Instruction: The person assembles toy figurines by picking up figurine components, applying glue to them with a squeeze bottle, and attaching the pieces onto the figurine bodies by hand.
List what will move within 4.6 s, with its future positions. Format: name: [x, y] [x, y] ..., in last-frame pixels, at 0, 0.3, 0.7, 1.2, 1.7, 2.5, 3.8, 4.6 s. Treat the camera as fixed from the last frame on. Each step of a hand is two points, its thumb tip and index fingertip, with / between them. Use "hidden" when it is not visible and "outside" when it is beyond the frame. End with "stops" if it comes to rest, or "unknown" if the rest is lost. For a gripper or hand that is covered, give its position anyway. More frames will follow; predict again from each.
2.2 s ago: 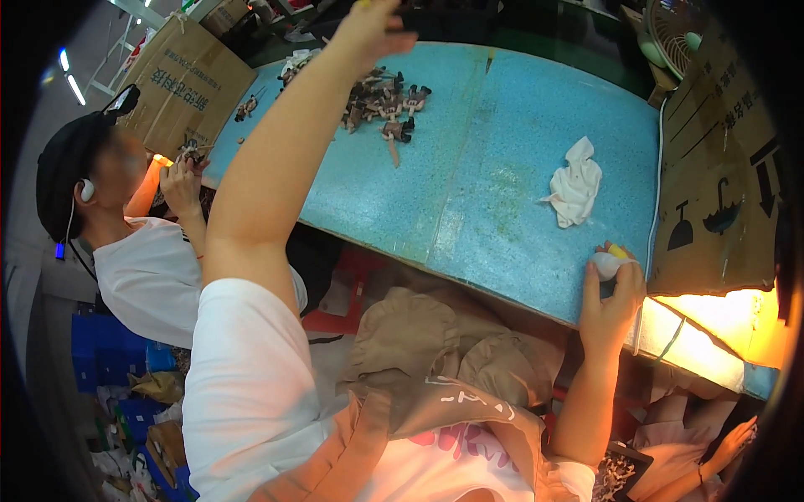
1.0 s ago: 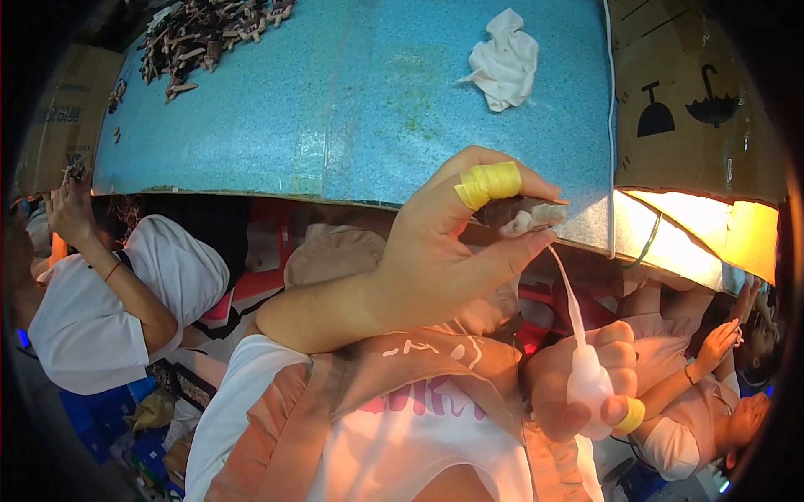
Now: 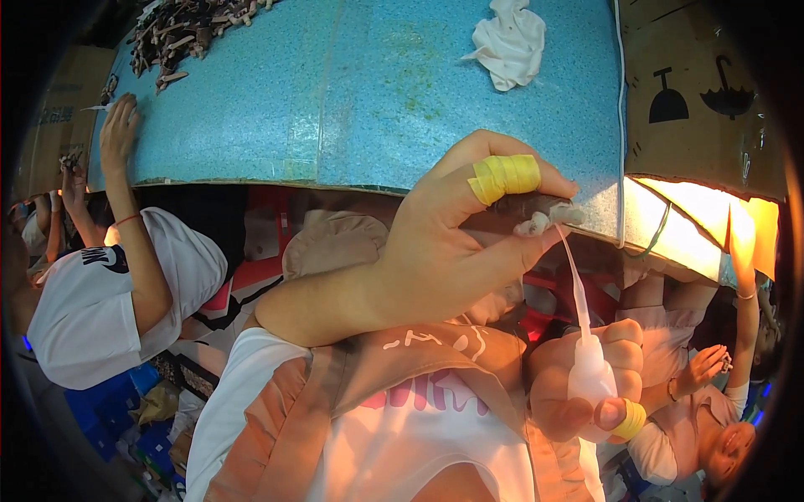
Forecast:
translucent glue squeeze bottle: [590, 384] [586, 385] [590, 384] [606, 376] [605, 374] [612, 150] [576, 110] [576, 110]
brown toy figurine body with sword: [538, 212] [538, 213] [539, 211] [533, 208] [532, 209] [481, 177] [552, 176] [136, 241]
left hand: [543, 239]/[566, 192] [540, 238]/[564, 192] [541, 235]/[563, 192] [535, 232]/[558, 189] [535, 238]/[556, 189] [496, 201]/[490, 140] [549, 222]/[555, 182] [150, 277]/[144, 241]
right hand: [582, 408]/[597, 409] [578, 420]/[589, 411] [581, 433]/[584, 409] [597, 404]/[614, 401] [598, 401]/[609, 392] [586, 164]/[603, 140] [598, 183]/[616, 183] [330, 251]/[325, 248]

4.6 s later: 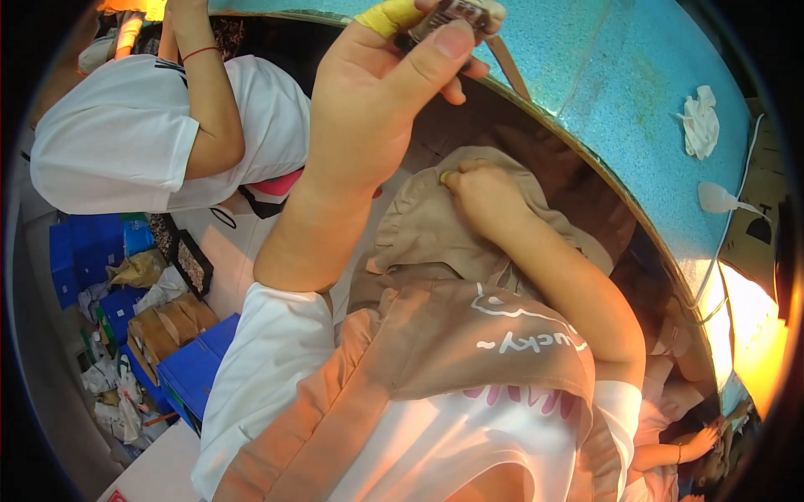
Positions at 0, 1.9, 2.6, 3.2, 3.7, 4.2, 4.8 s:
brown toy figurine body with sword: [452, 18] [677, 263] [675, 266] [666, 271] [683, 243] [683, 265] [691, 268]
small beige figurine collar piece: hidden [700, 279] [681, 286] [666, 289] [693, 238] [690, 249] [700, 253]
left hand: [420, 65]/[452, 27] [660, 275]/[684, 246] [669, 283]/[689, 253] [658, 278]/[683, 261] [680, 265]/[688, 233] [674, 303]/[684, 234] [683, 310]/[697, 235]
right hand: [460, 188]/[453, 183] [684, 286]/[708, 285] [662, 289]/[683, 289] [661, 286]/[681, 276] [651, 274]/[699, 249] [666, 298]/[697, 250] [689, 308]/[700, 256]

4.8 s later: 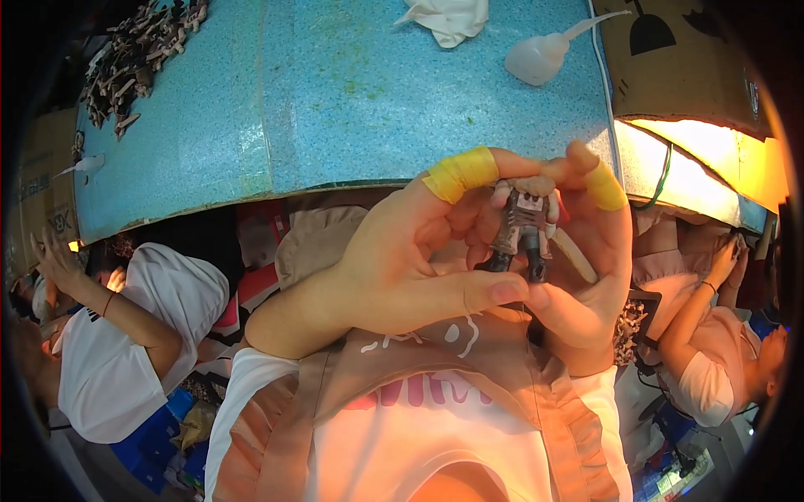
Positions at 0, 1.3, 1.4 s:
brown toy figurine body with sword: [525, 222] [473, 221] [468, 215]
small beige figurine collar piece: [533, 186] [448, 205] [442, 200]
left hand: [524, 306]/[523, 152] [461, 233]/[482, 133] [457, 228]/[478, 129]
right hand: [537, 296]/[551, 176] [491, 257]/[517, 203] [494, 267]/[524, 201]

